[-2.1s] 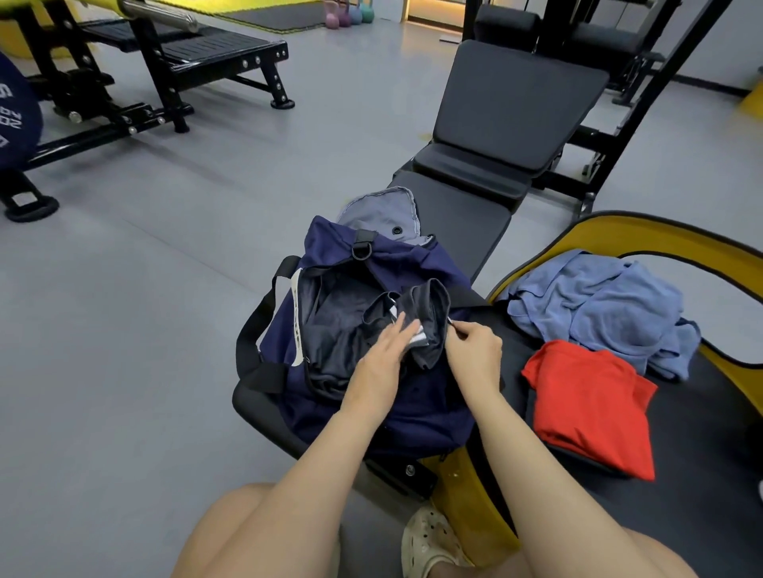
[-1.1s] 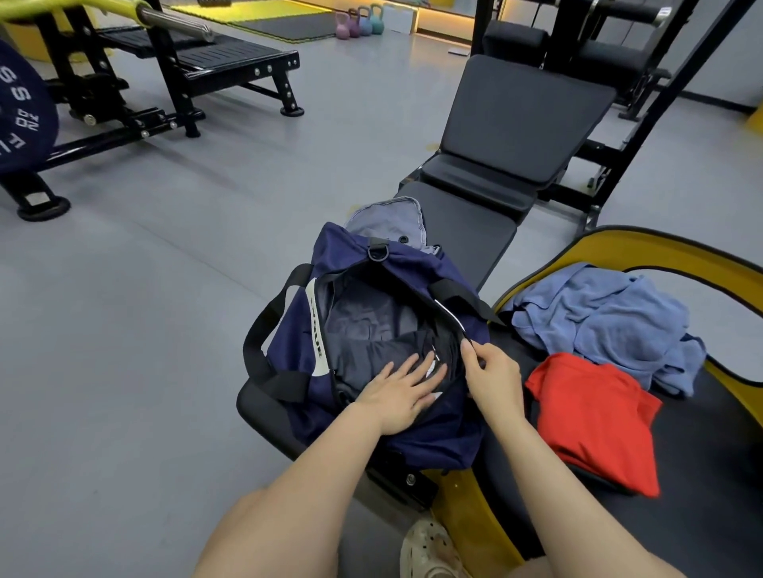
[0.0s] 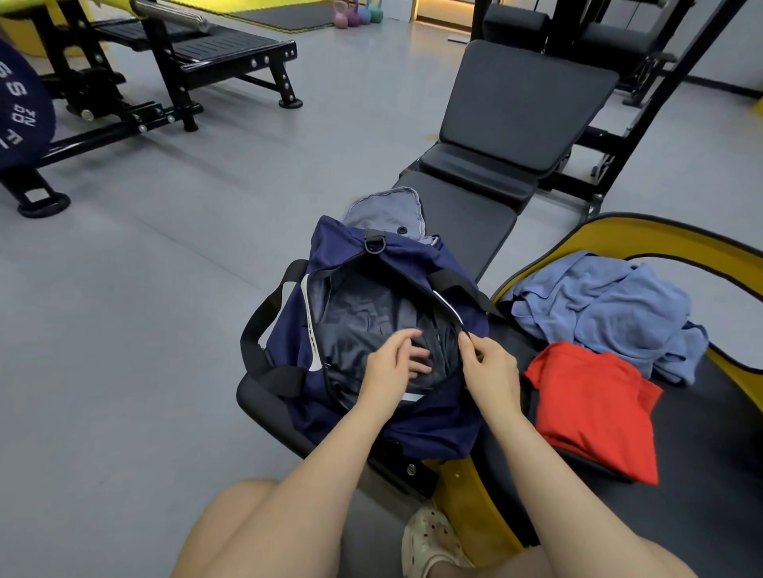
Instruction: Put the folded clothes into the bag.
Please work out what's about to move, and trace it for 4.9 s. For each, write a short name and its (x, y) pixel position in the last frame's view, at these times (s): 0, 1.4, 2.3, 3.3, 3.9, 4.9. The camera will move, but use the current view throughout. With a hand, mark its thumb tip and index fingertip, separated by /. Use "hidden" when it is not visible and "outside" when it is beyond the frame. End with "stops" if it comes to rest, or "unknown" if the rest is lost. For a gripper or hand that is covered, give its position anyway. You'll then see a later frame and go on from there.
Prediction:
black garment with white stripes: (399, 367) (391, 358) (371, 377) stops
red folded garment: (595, 408) (595, 408) (595, 408) (589, 395) (580, 381) (561, 385)
left hand: (406, 342)/(424, 335) (296, 325)/(298, 309) (333, 365)/(318, 312) (559, 410)/(530, 380) (564, 374)/(556, 376) (568, 376)/(550, 354)
right hand: (464, 333)/(458, 357) (325, 373)/(310, 362) (406, 358)/(396, 332) (579, 413)/(602, 386) (554, 423)/(570, 372) (570, 343)/(559, 327)

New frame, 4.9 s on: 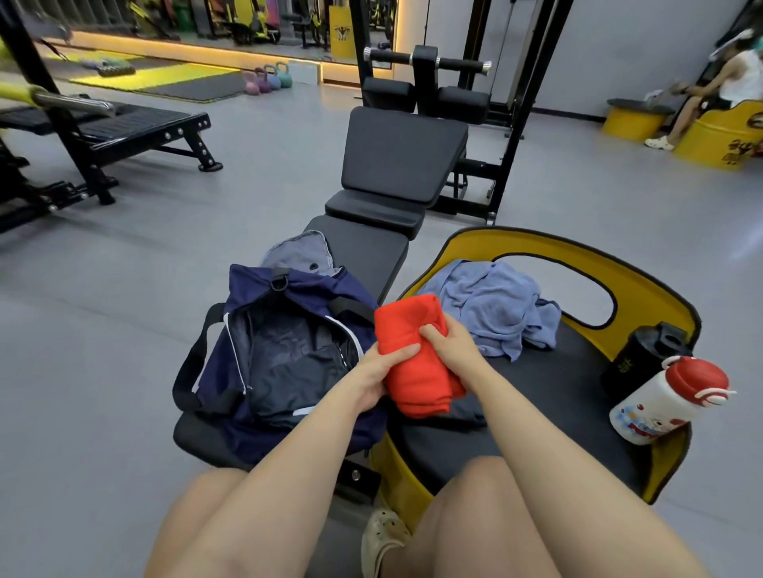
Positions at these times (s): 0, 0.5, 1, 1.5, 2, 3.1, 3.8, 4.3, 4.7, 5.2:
red folded garment: (417, 355) (366, 346) (310, 348) (265, 361) (298, 372) (301, 369) (304, 368) (303, 373) stops
left hand: (423, 348)/(418, 337) (362, 318)/(360, 318) (259, 372)/(249, 339) (236, 392)/(235, 332) (240, 393)/(239, 329) (249, 389)/(246, 322) (335, 382)/(317, 348) (312, 401)/(336, 365) (335, 380)/(330, 350) (341, 386)/(338, 356)
right hand: (422, 325)/(416, 315) (365, 333)/(365, 329) (315, 330)/(318, 312) (284, 366)/(270, 341) (300, 364)/(309, 329) (278, 414)/(274, 390) (355, 358)/(348, 355) (358, 352)/(353, 346) (357, 354)/(353, 346) (351, 358)/(346, 358)

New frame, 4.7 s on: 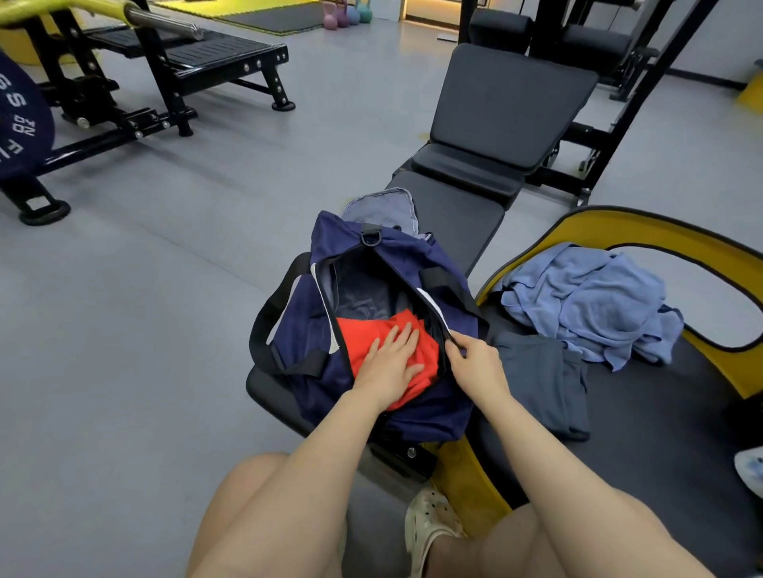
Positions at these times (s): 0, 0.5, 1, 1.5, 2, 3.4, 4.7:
red folded garment: (387, 352) (386, 351) (373, 358) stops
dark gray folded garment: (544, 384) (544, 384) (544, 384) (540, 373) (546, 379) (558, 416) (394, 335)
left hand: (420, 362)/(415, 327) (426, 371)/(425, 336) (481, 387)/(487, 347) (505, 414)/(523, 383) (521, 399)/(522, 388) (549, 391)/(536, 387) (335, 352)/(328, 298)
right hand: (449, 339)/(443, 327) (443, 342)/(434, 340) (507, 376)/(501, 360) (545, 435)/(528, 387) (556, 412)/(540, 390) (552, 416)/(561, 376) (396, 329)/(414, 302)

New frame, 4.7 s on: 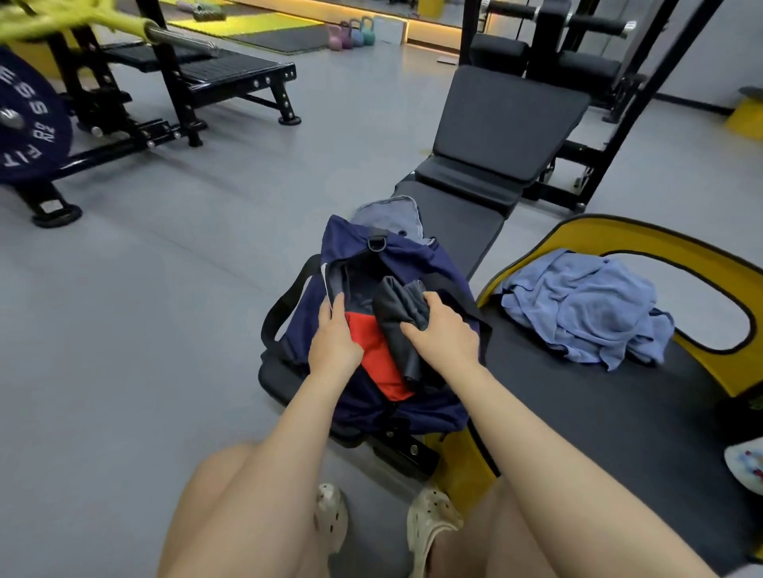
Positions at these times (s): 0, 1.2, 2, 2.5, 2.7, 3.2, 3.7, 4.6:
navy duffel bag: (376, 324) (376, 323) (374, 321) (375, 322) (374, 322) (375, 318) (381, 324) (389, 288)
dark gray folded garment: (403, 324) (392, 334) (393, 329) (394, 343) (398, 338) (389, 332) (393, 341) (393, 341)
left hand: (347, 341)/(341, 292) (347, 355)/(342, 288) (345, 355)/(342, 284) (374, 329)/(373, 287) (407, 334)/(412, 302) (420, 354)/(433, 326) (358, 304)/(316, 265) (367, 192)/(388, 145)
right hand: (404, 319)/(421, 295) (360, 348)/(358, 331) (349, 362)/(342, 328) (410, 318)/(414, 301) (446, 334)/(447, 323) (457, 321)/(456, 336) (434, 310)/(437, 291) (449, 180)/(444, 165)

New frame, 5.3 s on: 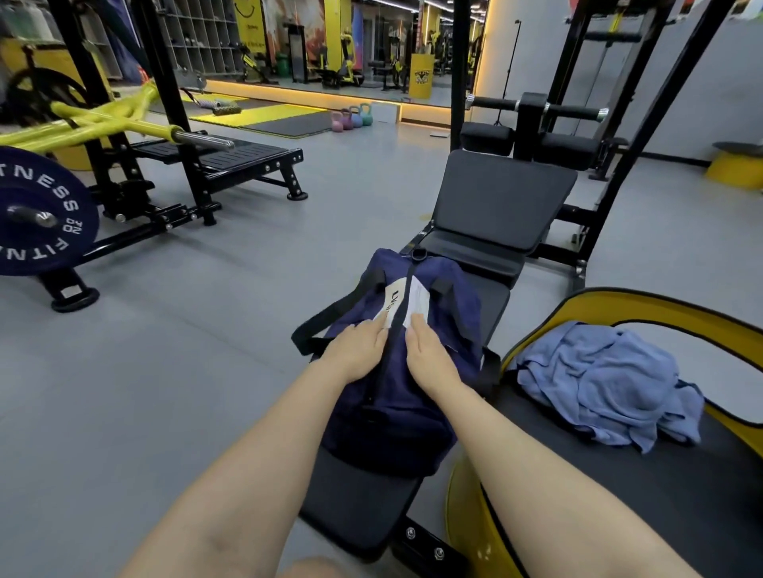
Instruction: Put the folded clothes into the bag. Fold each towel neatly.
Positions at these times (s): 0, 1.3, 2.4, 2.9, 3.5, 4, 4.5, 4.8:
navy duffel bag: (399, 355) (392, 354) (384, 330) stops
blue towel: (608, 381) (608, 381) (608, 381) (608, 381) (601, 385) (597, 386) (642, 350) (730, 339)
left hand: (387, 328)/(393, 309) (399, 368)/(400, 335) (746, 397)/(741, 335) (672, 369)/(672, 326) (601, 361)/(598, 353) (608, 348)/(605, 351) (678, 298)/(677, 300) (747, 269)/(741, 268)
right hand: (405, 328)/(403, 317) (447, 390)/(462, 355) outside outside (640, 367)/(643, 339) (624, 355)/(615, 344) (694, 308)/(700, 319) outside

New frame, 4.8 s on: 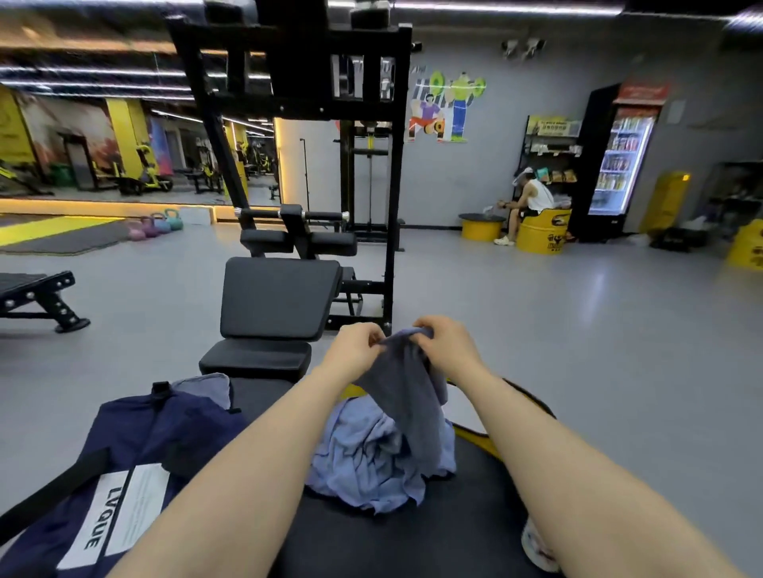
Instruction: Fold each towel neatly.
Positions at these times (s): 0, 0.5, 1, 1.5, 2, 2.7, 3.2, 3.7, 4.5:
blue towel: (408, 393) (412, 414) (436, 449) (444, 457) (442, 467) (466, 490) (428, 514) (405, 568) outside
left hand: (383, 344)/(383, 343) (416, 264)/(412, 272) (461, 221)/(454, 233) (385, 207)/(379, 206) (309, 220)/(317, 210) (300, 162)/(302, 154) (323, 297)/(327, 289) (322, 408)/(331, 405) outside
right hand: (417, 333)/(414, 339) (430, 287)/(432, 295) (468, 255)/(488, 286) (593, 231)/(583, 253) (643, 230)/(628, 223) (734, 194)/(709, 181) (574, 321)/(563, 312) (503, 417)/(494, 412) outside

